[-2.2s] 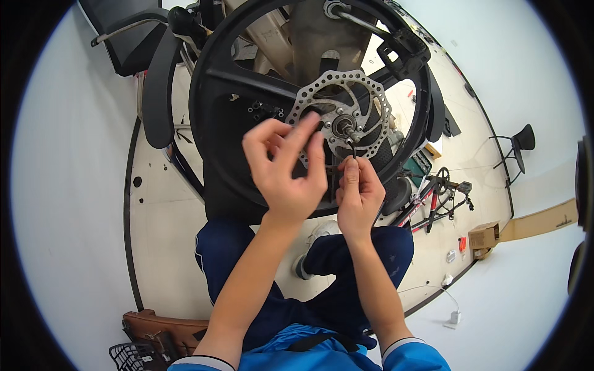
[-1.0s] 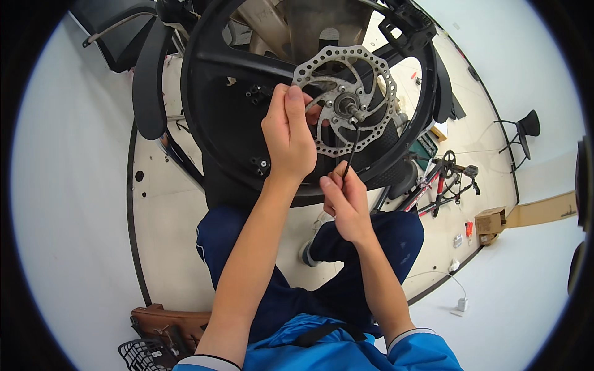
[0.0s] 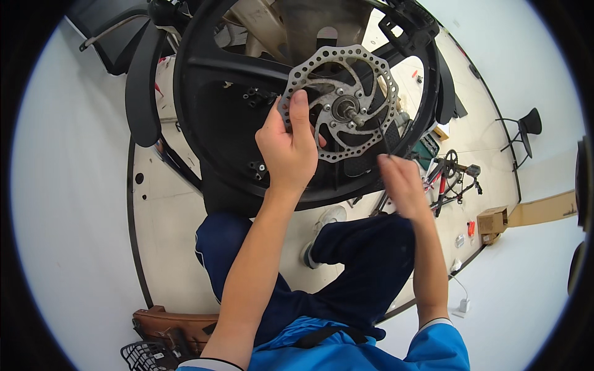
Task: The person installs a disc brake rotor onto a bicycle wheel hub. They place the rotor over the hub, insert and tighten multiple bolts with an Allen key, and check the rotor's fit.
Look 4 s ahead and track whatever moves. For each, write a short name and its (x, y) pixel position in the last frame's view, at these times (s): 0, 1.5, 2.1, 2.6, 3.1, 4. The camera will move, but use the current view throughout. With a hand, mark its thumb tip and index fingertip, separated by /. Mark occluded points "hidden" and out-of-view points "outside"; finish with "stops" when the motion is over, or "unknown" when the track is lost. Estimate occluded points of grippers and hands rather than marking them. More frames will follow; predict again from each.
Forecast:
black Allen key: (384, 141) (359, 152) (377, 138) (351, 158) (358, 151) hidden
left hand: (300, 93)/(313, 104) (332, 122)/(289, 91) (326, 119)/(287, 87) (327, 123)/(287, 90) (328, 125)/(290, 91) (343, 133)/(295, 92)
right hand: (381, 156)/(385, 181) (349, 161)/(356, 194) (380, 144)/(402, 160) (347, 171)/(352, 202) (345, 167)/(341, 186) (319, 170)/(304, 190)

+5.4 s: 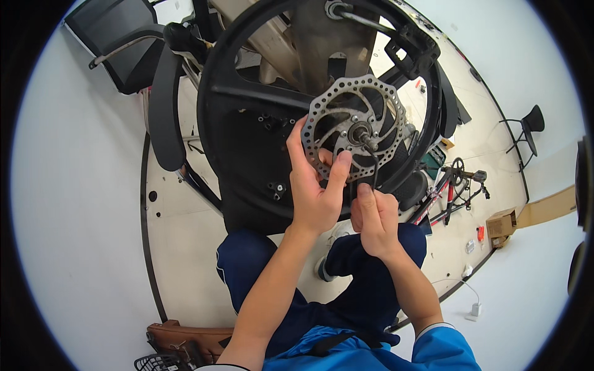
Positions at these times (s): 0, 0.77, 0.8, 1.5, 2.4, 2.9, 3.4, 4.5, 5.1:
black Allen key: (375, 173) hidden hidden hidden (347, 173) (361, 170) (374, 171) hidden (376, 162)
left hand: (342, 154)/(310, 117) (347, 149)/(322, 123) (347, 148)/(327, 125) (349, 149)/(335, 145) (342, 144)/(330, 148) (355, 156)/(326, 135) (378, 152)/(298, 103) (379, 149)/(299, 103) (382, 146)/(300, 101)
right hand: (358, 183)/(355, 214) (330, 179)/(314, 195) (326, 179)/(310, 194) (317, 175)/(305, 199) (335, 174)/(342, 207) (358, 178)/(358, 197) (366, 177)/(363, 204) (364, 175)/(361, 208) (367, 172)/(376, 201)

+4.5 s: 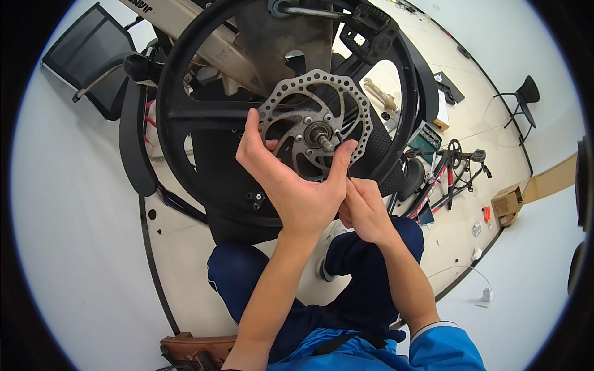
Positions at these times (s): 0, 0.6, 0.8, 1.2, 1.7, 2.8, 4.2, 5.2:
black Allen key: hidden (352, 159) (359, 161) (380, 135) (374, 132) (361, 156) (344, 131) (353, 124)
left hand: (348, 147)/(253, 113) (352, 143)/(254, 111) (353, 141)/(254, 110) (358, 136)/(258, 106) (346, 125)/(267, 91) (342, 123)/(270, 90) (316, 130)/(273, 91) (299, 120)/(275, 84)
right hand: (339, 174)/(341, 209) (343, 170)/(358, 200) (350, 169)/(372, 193) (385, 138)/(404, 144) (371, 140)/(382, 147) (347, 159)/(359, 182) (348, 140)/(343, 165) (357, 127)/(371, 159)

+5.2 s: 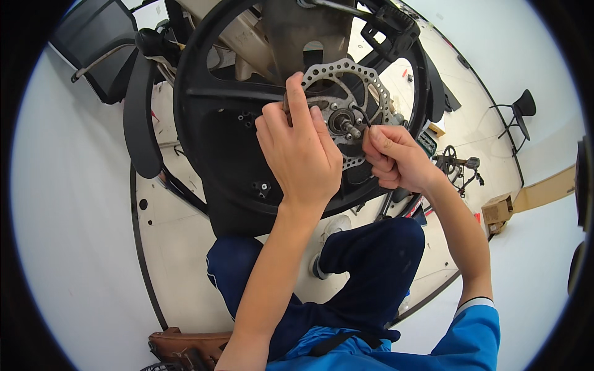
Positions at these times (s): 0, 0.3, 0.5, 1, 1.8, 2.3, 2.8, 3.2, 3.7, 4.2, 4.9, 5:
right hand: (371, 125)/(381, 156) (370, 122)/(388, 155) (371, 120)/(392, 158) (370, 111)/(397, 153) (366, 111)/(403, 148) (370, 110)/(424, 115) (374, 110)/(418, 138) (416, 101)/(436, 136) (366, 110)/(417, 123) (360, 119)/(411, 132) (370, 118)/(396, 158) (370, 119)/(393, 161)

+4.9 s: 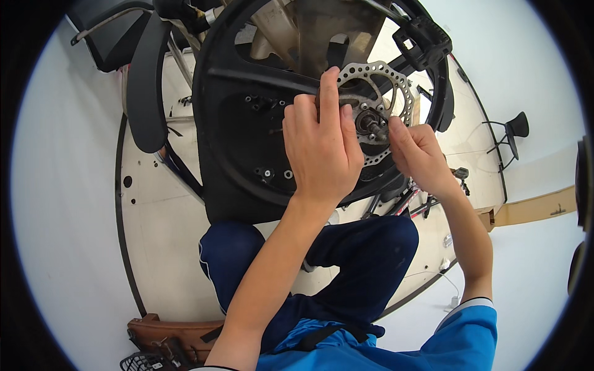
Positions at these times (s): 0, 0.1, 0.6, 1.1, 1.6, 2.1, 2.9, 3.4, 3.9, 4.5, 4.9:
black Allen key: (383, 118) (383, 118) (377, 117) (375, 117) (380, 114) (374, 117) (381, 116) (375, 115) (361, 100) (368, 116) (374, 120)
black bicycle wheel with silver brake rotor: (368, 122) (367, 122) (366, 121) (367, 121) (368, 123) (364, 123) (368, 123) (366, 122) (363, 119) (356, 118) (342, 114)
left hand: (345, 109)/(331, 69) (345, 109)/(331, 69) (345, 109)/(331, 69) (352, 111)/(330, 69) (371, 119)/(331, 69) (368, 117)/(330, 69) (373, 118)/(332, 72) (372, 115)/(331, 71) (359, 119)/(329, 73) (360, 119)/(336, 99) (347, 115)/(316, 84)
right hand: (390, 117)/(407, 159) (390, 119)/(404, 162) (384, 115)/(403, 160) (380, 112)/(408, 154) (383, 111)/(409, 156) (379, 113)/(408, 157) (378, 114)/(416, 150) (376, 117)/(396, 155) (374, 94)/(406, 85) (321, 106)/(319, 90) (318, 63)/(312, 46)

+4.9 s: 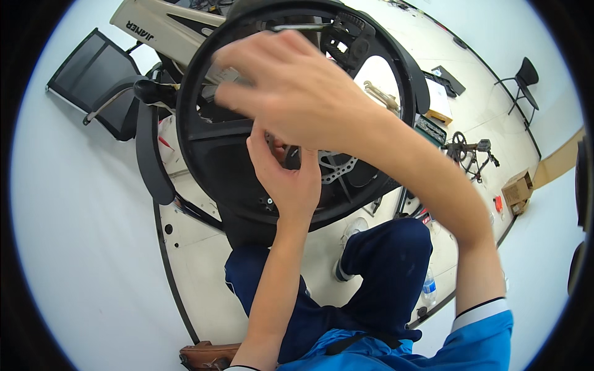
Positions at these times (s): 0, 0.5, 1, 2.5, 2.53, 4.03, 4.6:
black Allen key: (335, 131) (344, 134) (353, 136) (365, 182) (364, 184) (350, 202) (347, 199)
left hand: (314, 134)/(279, 116) (311, 150)/(267, 119) (286, 173)/(272, 149) (332, 165)/(329, 151) (333, 164)/(329, 151) (327, 166)/(323, 159) (329, 170)/(322, 157)
right hand: (259, 105)/(244, 96) (289, 122)/(282, 116) (377, 137)/(366, 140) (348, 170)/(343, 153) (349, 169)/(343, 153) (341, 184)/(339, 174) (336, 180)/(332, 171)

